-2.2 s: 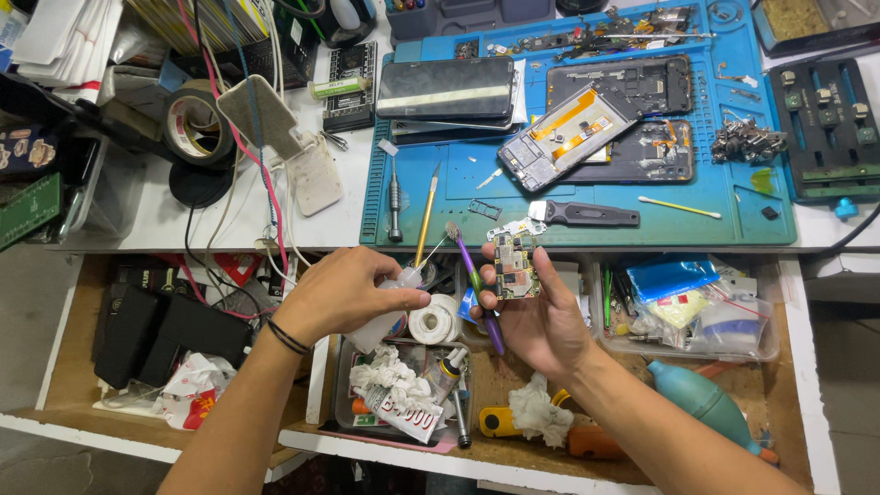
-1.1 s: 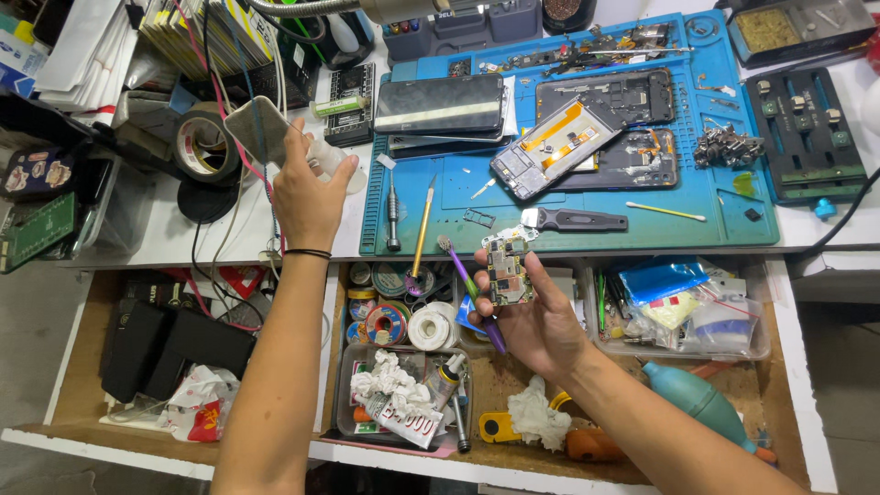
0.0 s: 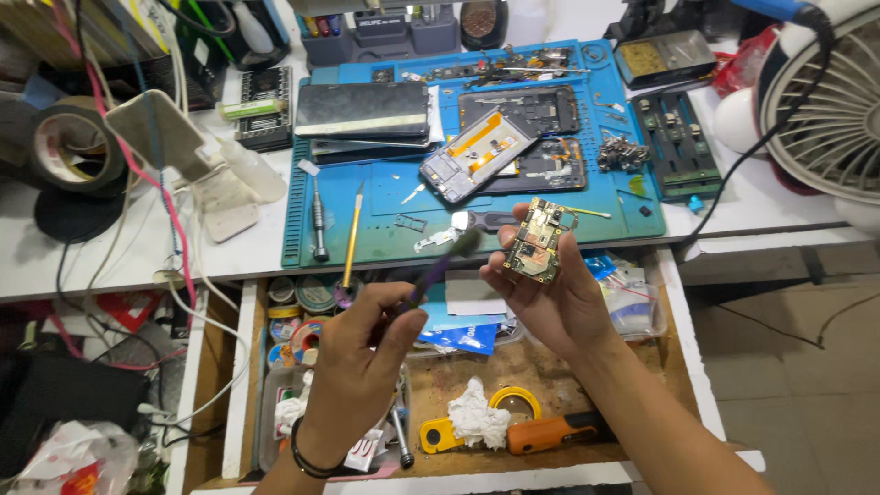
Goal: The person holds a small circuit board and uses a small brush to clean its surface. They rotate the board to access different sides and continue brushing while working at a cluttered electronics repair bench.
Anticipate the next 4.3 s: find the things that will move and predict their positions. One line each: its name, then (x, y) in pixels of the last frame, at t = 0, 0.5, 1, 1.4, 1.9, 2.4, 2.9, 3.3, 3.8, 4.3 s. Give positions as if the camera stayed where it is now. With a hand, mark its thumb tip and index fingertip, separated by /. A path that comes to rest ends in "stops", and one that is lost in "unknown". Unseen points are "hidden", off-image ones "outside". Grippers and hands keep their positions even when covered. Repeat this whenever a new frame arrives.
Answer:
small phone circuit board: (540, 241) (563, 243) (563, 260) (560, 262) (559, 265) (558, 262) (557, 265) (554, 274) stops
purple and green toothbrush: (413, 296) (465, 313) (474, 317) (475, 322) (449, 320) (486, 343) (491, 341) (489, 338) (477, 327) (489, 331)
left hand: (416, 316)/(419, 304) (462, 334)/(462, 298) (468, 338)/(469, 303) (470, 343)/(470, 307) (443, 339)/(439, 308) (474, 361)/(476, 334) (481, 357)/(490, 332) (487, 359)/(487, 324) (472, 343)/(473, 314) (486, 355)/(485, 323)
right hand: (567, 237)/(517, 212) (588, 248)/(546, 214) (588, 278)/(542, 232) (581, 282)/(543, 235) (590, 275)/(535, 235) (587, 274)/(543, 233) (584, 276)/(537, 236) (585, 294)/(533, 248) (588, 297)/(521, 253) (596, 289)/(526, 250)

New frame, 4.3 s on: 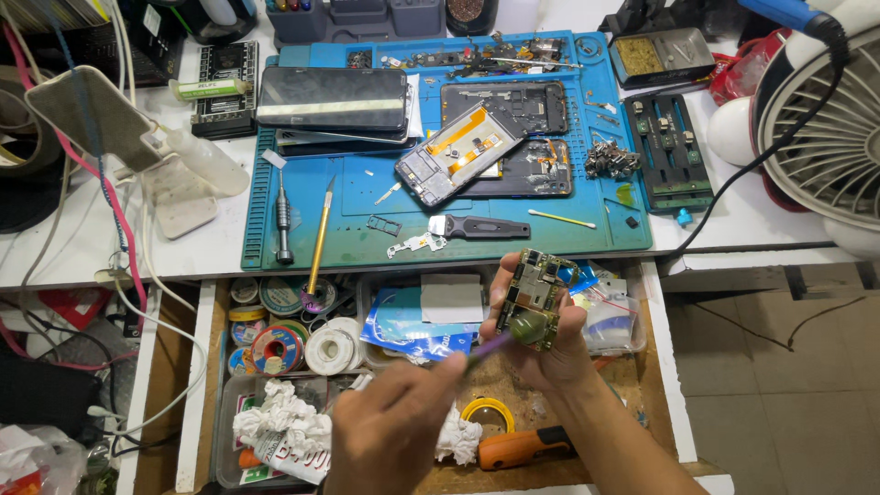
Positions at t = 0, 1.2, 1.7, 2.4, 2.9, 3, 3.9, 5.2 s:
small phone circuit board: (533, 298) (523, 318) (528, 319) (525, 320) (518, 328) (520, 329) (528, 328) (520, 328)
purple and green toothbrush: (461, 363) (447, 387) (453, 390) (468, 396) (434, 363) (451, 383) (438, 374) (427, 372)
left hand: (457, 386)/(457, 357) (431, 399)/(440, 381) (429, 398)/(441, 389) (446, 403)/(469, 391) (420, 382)/(425, 351) (433, 403)/(449, 377) (421, 396)/(433, 367) (414, 389)/(421, 364)
right hand: (579, 317)/(507, 265) (567, 325)/(484, 294) (576, 325)/(483, 300) (558, 310)/(483, 299) (547, 317)/(477, 304) (541, 313)/(477, 305) (577, 328)/(483, 307) (562, 331)/(478, 305)

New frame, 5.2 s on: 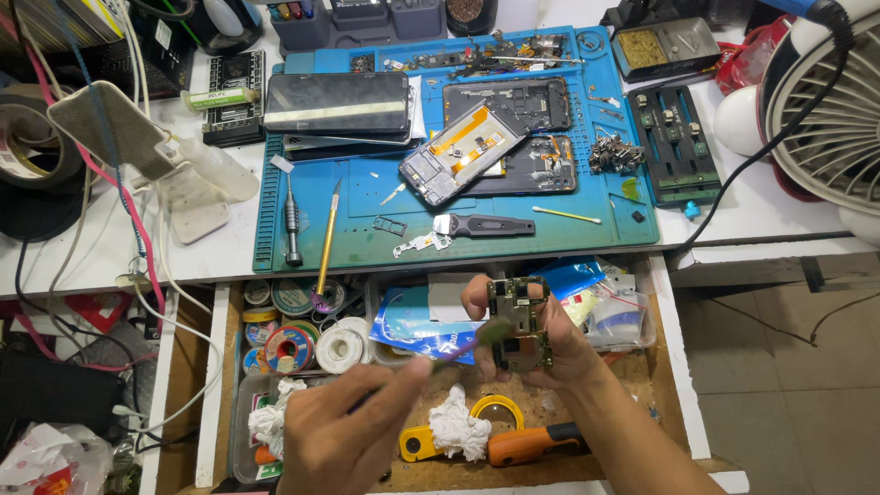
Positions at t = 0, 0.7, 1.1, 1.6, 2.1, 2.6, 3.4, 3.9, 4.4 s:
small phone circuit board: (520, 323) (524, 304) (522, 304) (519, 288) (508, 295) (479, 304) (499, 310) (526, 304) (513, 320)
purple and green toothbrush: (428, 367) (403, 351) (406, 369) (397, 313) (389, 293) (356, 287) (381, 284) (434, 369) (429, 375)
left hand: (416, 384)/(420, 359) (390, 366)/(391, 340) (394, 390)/(395, 363) (463, 332)/(428, 353) (463, 317)/(421, 336) (432, 316)/(386, 339) (452, 317)/(401, 332) (414, 388)/(426, 347) (413, 388)/(426, 359)
right hand: (561, 325)/(479, 302) (566, 303)/(488, 279) (554, 312)/(487, 281) (542, 316)/(508, 258) (512, 334)/(513, 265) (539, 276)/(456, 272) (548, 295)/(484, 276) (583, 283)/(511, 279) (567, 296)/(495, 292)

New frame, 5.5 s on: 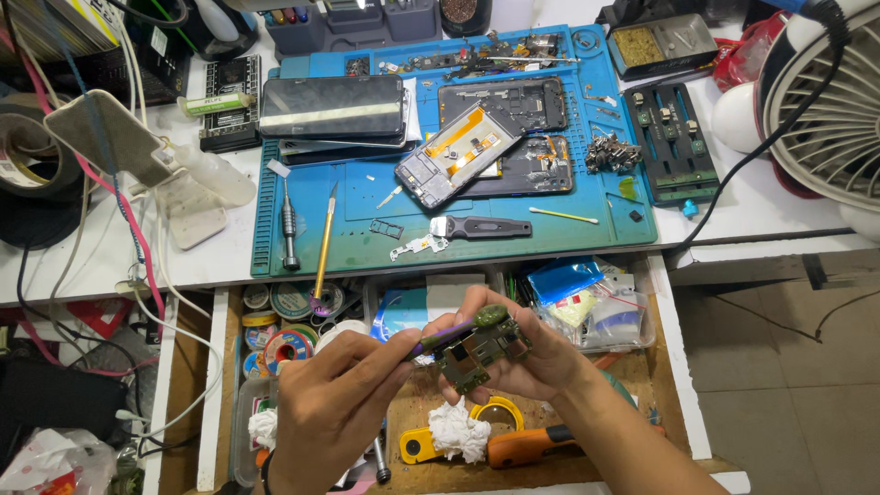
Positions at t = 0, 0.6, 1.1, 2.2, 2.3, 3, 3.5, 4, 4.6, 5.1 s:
small phone circuit board: (480, 352) (480, 353) (502, 324) (484, 343) (486, 341) (482, 351) (501, 322) (492, 334) (478, 349) (483, 343)
purple and green toothbrush: (415, 349) (407, 347) (399, 355) (407, 352) (396, 358) (403, 357) (327, 370) (407, 366) (403, 355) (394, 360)
left hand: (403, 362)/(409, 331) (391, 363)/(397, 329) (384, 376)/(390, 341) (389, 367)/(401, 337) (375, 372)/(388, 342) (386, 373)/(398, 343) (309, 391)/(311, 362) (386, 395)/(411, 359) (375, 376)/(416, 345) (369, 381)/(399, 350)
right hand: (522, 312)/(463, 328) (520, 322)/(467, 329) (558, 308)/(480, 277) (527, 318)/(444, 282) (529, 315)/(446, 279) (524, 324)/(437, 288) (552, 294)/(462, 265) (541, 317)/(458, 278) (525, 326)/(435, 285) (529, 322)/(438, 276)

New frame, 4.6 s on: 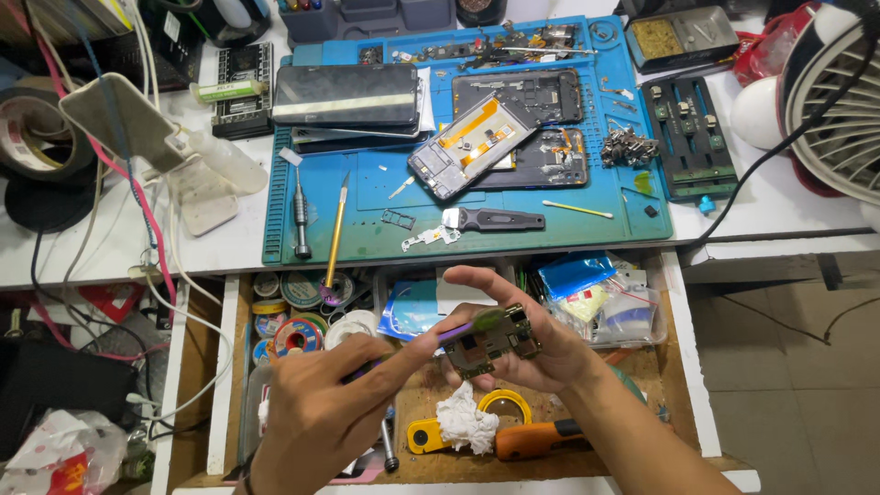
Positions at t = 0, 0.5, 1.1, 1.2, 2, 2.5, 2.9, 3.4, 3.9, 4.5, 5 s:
small phone circuit board: (490, 342) (494, 337) (493, 339) (486, 350) (505, 319) (500, 327) (494, 324) (498, 323) (504, 323) (513, 326) (519, 317)
purple and green toothbrush: (415, 348) (406, 353) (410, 353) (426, 345) (381, 356) (402, 351) (384, 355) (383, 355) (391, 351) (404, 359) (376, 344)
left hand: (387, 369)/(429, 338) (381, 373)/(412, 343) (382, 376)/(418, 346) (410, 376)/(437, 338) (351, 385)/(383, 350) (373, 372)/(414, 341) (358, 379)/(390, 350) (355, 378)/(390, 345) (370, 371)/(402, 342) (365, 381)/(406, 358) (349, 369)/(376, 340)
right hand: (539, 320)/(446, 278) (543, 316)/(449, 269) (544, 319)/(442, 267) (530, 328)/(434, 276) (557, 295)/(458, 247) (552, 307)/(456, 248) (541, 307)/(456, 244) (543, 306)/(463, 236) (549, 294)/(466, 238) (563, 298)/(465, 238) (571, 291)/(474, 229)

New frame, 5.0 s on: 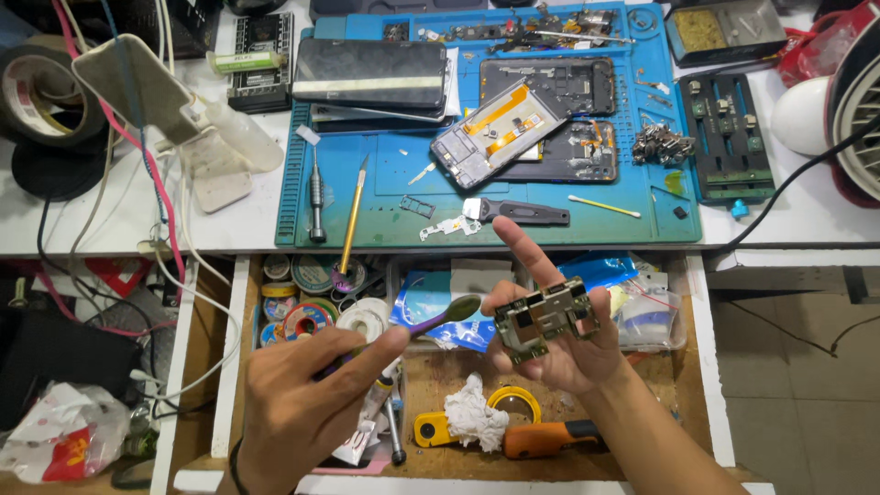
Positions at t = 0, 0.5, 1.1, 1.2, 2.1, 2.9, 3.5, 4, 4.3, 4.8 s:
small phone circuit board: (545, 318) (538, 312) (538, 316) (533, 319) (548, 317) (531, 296) (521, 300) (526, 293) (510, 335) (533, 327)
purple and green toothbrush: (396, 340) (418, 354) (405, 359) (416, 353) (404, 343) (441, 363) (453, 358) (422, 336) (324, 262) (412, 245)
left hand: (366, 364)/(396, 336) (383, 366)/(421, 344) (363, 379)/(406, 356) (383, 375)/(422, 348) (383, 368)/(402, 339) (429, 384)/(444, 356) (447, 378)/(453, 350) (419, 360)/(412, 329) (338, 304)/(321, 278) (404, 269)/(412, 236)
right hand: (605, 294)/(499, 222) (597, 289)/(494, 222) (601, 296)/(501, 221) (593, 299)/(497, 222) (612, 296)/(501, 217) (588, 305)/(524, 216) (570, 323)/(523, 220) (573, 316)/(528, 216) (563, 338)/(471, 237) (604, 345)/(489, 239)

